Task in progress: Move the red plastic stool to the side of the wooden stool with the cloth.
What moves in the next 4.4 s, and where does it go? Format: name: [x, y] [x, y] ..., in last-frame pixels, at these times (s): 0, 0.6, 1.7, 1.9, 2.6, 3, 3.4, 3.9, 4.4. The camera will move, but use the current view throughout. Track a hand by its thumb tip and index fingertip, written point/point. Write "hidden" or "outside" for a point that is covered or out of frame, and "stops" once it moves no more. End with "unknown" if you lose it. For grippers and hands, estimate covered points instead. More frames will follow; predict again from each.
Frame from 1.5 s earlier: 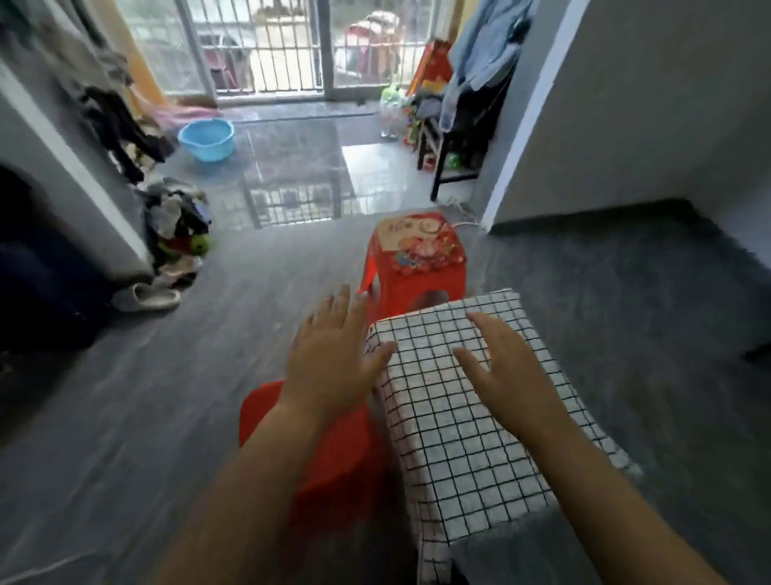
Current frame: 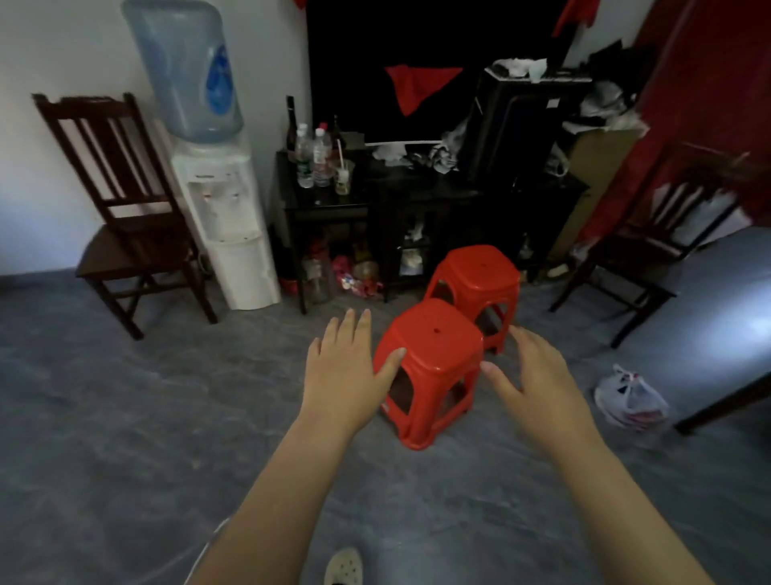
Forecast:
red plastic stool: [434, 356] [434, 356] [431, 349] [401, 353] [114, 487] outside outside outside outside
left hand: [400, 344]/[365, 302] [432, 277]/[398, 265] [421, 337]/[386, 332] [391, 347]/[353, 346] [79, 526]/outside outside outside outside [155, 395]/[115, 397]
right hand: [481, 361]/[508, 323] [471, 274]/[488, 256] [433, 317]/[445, 306] [401, 316]/[410, 306] [86, 449]/[99, 424] outside outside outside [170, 380]/[172, 363]

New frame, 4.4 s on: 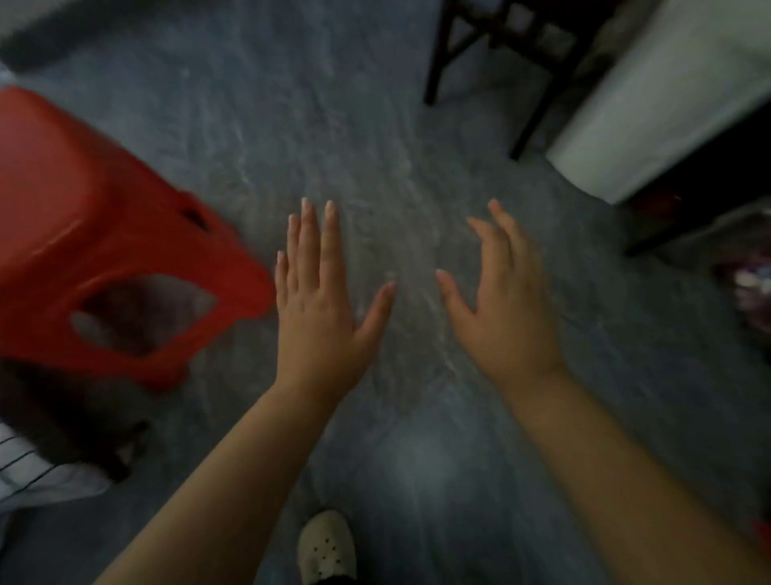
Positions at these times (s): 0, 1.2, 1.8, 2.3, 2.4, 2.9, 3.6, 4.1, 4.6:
left hand: [392, 280]/[327, 207] outside outside outside outside outside outside outside unknown
right hand: [441, 267]/[472, 224] outside outside outside outside outside outside outside unknown

